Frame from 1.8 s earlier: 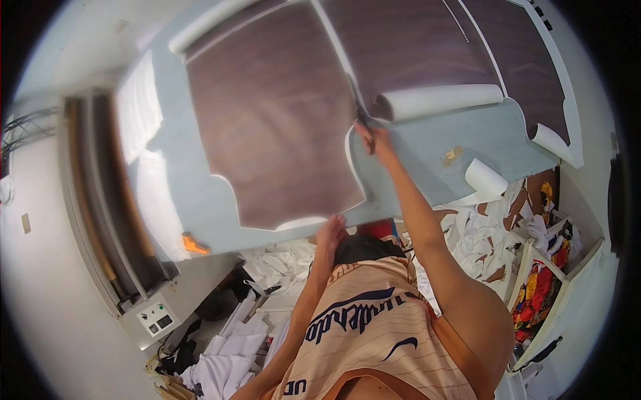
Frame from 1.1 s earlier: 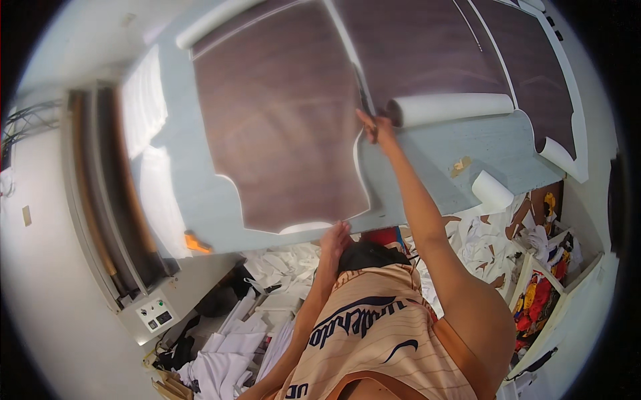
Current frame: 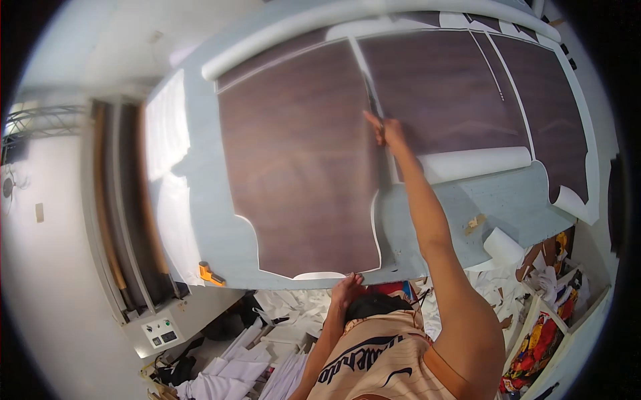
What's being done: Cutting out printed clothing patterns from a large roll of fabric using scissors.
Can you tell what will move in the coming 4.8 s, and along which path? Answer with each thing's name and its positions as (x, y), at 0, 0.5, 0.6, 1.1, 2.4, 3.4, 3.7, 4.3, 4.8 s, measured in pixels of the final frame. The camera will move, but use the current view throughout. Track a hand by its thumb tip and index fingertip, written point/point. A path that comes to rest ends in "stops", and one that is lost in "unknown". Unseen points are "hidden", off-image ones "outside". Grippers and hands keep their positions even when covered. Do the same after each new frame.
large black scissors: (376, 107) (368, 87) (367, 81) (359, 63) (336, 279) (320, 298) (338, 318) (399, 329) (495, 299)
orange infrared thermometer gun: (208, 274) (208, 274) (208, 274) (208, 274) (208, 274) (208, 274) (207, 273) (234, 220) (405, 149)
left hand: (351, 273)/(355, 274) (351, 275)/(355, 277) (351, 275)/(355, 277) (352, 276)/(356, 278) outside (185, 353)/(172, 353) (225, 269)/(206, 268) (248, 236)/(235, 227) (387, 164)/(394, 143)
right hand: (366, 116)/(377, 129) (358, 90)/(370, 103) (356, 84)/(369, 97) (348, 65)/(359, 78) (332, 283)/(338, 294) (312, 298)/(320, 306) (330, 324)/(339, 334) (387, 331)/(387, 341) (480, 312)/(476, 323)

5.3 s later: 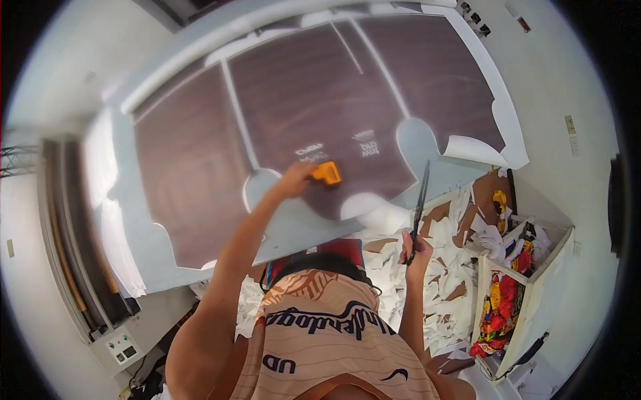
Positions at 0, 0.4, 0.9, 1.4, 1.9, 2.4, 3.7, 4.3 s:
large black scissors: (418, 218) (393, 215) (339, 151) (297, 90) (251, 30) (236, 25) (254, 39) (248, 73)
orange infrared thermometer gun: (325, 174) (346, 197) (339, 195) stops
plain brown shirt pattern panel: (192, 165) (192, 165) (192, 165) (192, 165) (200, 166) (194, 157) (198, 161) (187, 147)
printed pattern sheet with white roll: (311, 108) (309, 107) (294, 104) (294, 104) (294, 104) (282, 100) (296, 102) (281, 96)
left hand: (309, 182)/(315, 167) (329, 203)/(326, 190) (253, 247)/(259, 249) (257, 255)/(255, 264) (251, 265)/(255, 267) (253, 269)/(256, 274) (264, 293)/(266, 293) (248, 304)/(250, 304)
right hand: (404, 233)/(404, 247) (382, 235)/(388, 247) (339, 170)/(348, 175) (293, 101)/(301, 102) (260, 48)/(267, 35) (252, 37)/(248, 22) (261, 48)/(269, 41) (254, 74)/(265, 78)

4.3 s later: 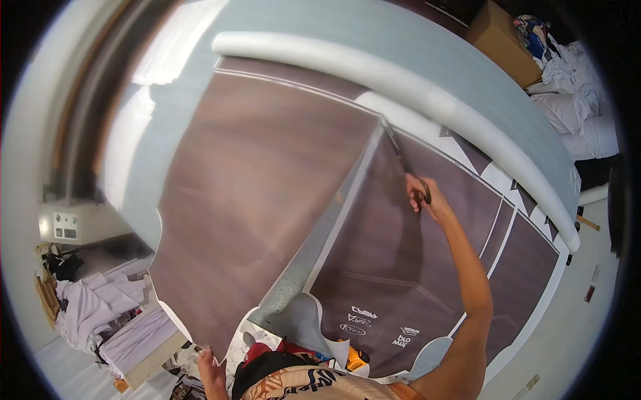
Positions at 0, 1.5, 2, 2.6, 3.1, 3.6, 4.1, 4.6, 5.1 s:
large black scissors: (405, 165) (424, 137) (420, 129) (405, 118) (378, 105) (351, 96) (317, 84) (292, 75) (261, 71)
plain brown shirt pattern panel: (260, 200) (268, 187) (270, 189) (274, 188) (272, 182) (271, 185) (269, 182) (265, 182) (254, 185)
left hand: (207, 349)/(207, 347) (227, 333)/(227, 335) (230, 332)/(230, 334) (234, 332)/(233, 333) (238, 332)/(236, 334) (240, 334)/(240, 334) stops
right hand: (409, 175)/(412, 192) (436, 145)/(443, 153) (428, 137)/(434, 144) (410, 126)/(418, 132) (382, 112)/(392, 118) (346, 98)/(361, 103) (314, 86)/(329, 90) (289, 78)/(301, 83) (259, 76)/(276, 74)

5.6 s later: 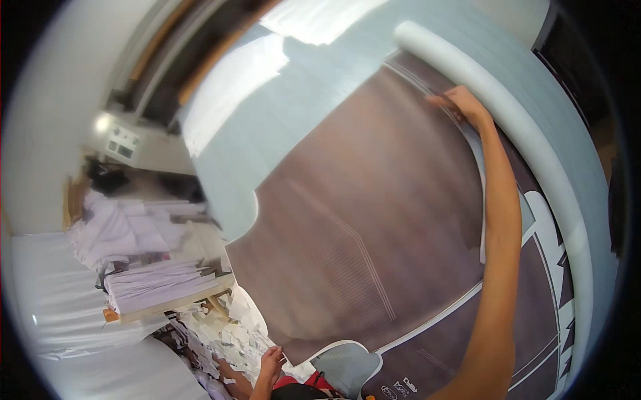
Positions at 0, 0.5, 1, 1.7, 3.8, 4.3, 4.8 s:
large black scissors: (435, 95) (509, 194) outside (329, 384) (385, 352) (389, 349) (401, 345)
plain brown shirt pattern panel: (361, 215) (365, 219) (346, 209) (345, 220) stops
narrow white offcut strip: hidden hidden hidden (423, 317) (432, 305) (439, 301) (445, 299)
left hand: (280, 348)/(279, 348) (270, 326)/(272, 319) (267, 320)/(271, 318) (375, 334)/(373, 329) (372, 334)/(369, 334) stops
right hand: (431, 101)/(454, 110) (492, 218)/(503, 225) outside (324, 391)/(313, 388) (375, 350)/(370, 353) (375, 350)/(369, 354) (392, 341)/(386, 349)

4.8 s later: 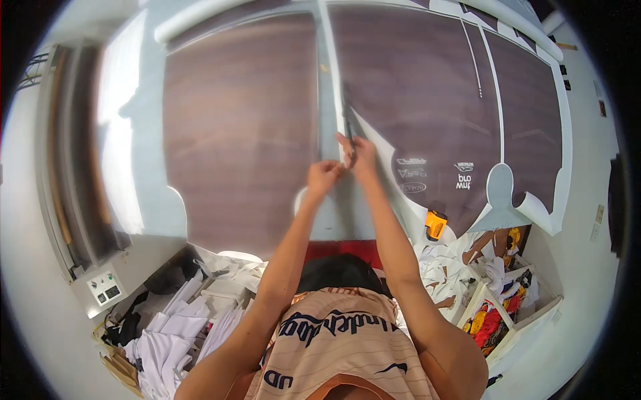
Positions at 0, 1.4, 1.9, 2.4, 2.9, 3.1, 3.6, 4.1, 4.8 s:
large black scissors: (349, 132) (334, 43) (365, 65) (469, 254) (474, 299) (489, 284) (513, 283) (500, 261) (495, 213)
narrow white offcut strip: (337, 85) (335, 91) (331, 82) (346, 15) (394, 63) (402, 72) (444, 106) hidden hidden
left hand: (340, 166)/(342, 169) (340, 171)/(340, 174) (338, 165)/(339, 169) (365, 34)/(366, 33) (425, 119)/(423, 116) (421, 129)/(418, 125) (419, 153)/(412, 150) (347, 275)/(344, 276) (478, 218)/(478, 209)
right hand: (337, 137)/(348, 149) (325, 44)/(333, 54) (368, 75)/(366, 86) (462, 263)/(452, 273) (472, 305)/(460, 308) (487, 292)/(476, 297) (508, 290)/(500, 294) (498, 269)/(489, 278) (500, 218)/(494, 227)

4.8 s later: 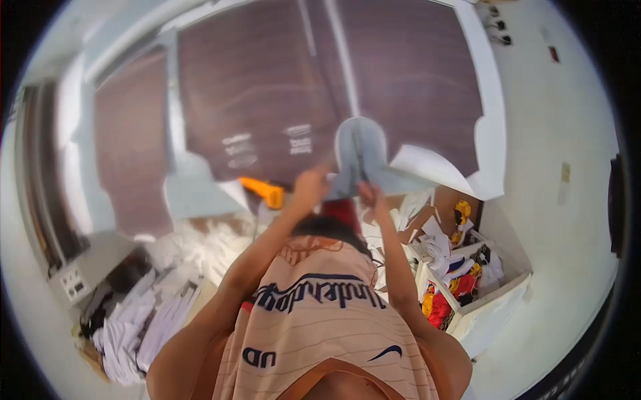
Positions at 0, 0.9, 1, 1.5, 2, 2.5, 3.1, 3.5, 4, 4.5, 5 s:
large black scissors: (361, 175) (361, 147) (361, 146) (360, 123) (356, 97) (350, 99) (349, 79) (346, 60) (341, 39) (338, 16) (354, 14)
left hand: (328, 182)/(325, 172) (328, 190)/(328, 185) (328, 190)/(329, 185) (327, 191)/(328, 187) (327, 192)/(328, 188) (328, 192)/(328, 187) (328, 193)/(330, 188) (329, 194)/(331, 189) (330, 195)/(332, 189) (332, 197)/(334, 190) (339, 174)/(332, 174)
right hand: (369, 180)/(365, 191) (359, 157)/(362, 168) (359, 157)/(362, 168) (357, 137)/(362, 149) (352, 109)/(359, 122) (346, 109)/(352, 120) (345, 86)/(354, 101) (339, 67)/(347, 79) (334, 43)/(343, 55) (330, 19)/(340, 31) (353, 17)/(359, 32)

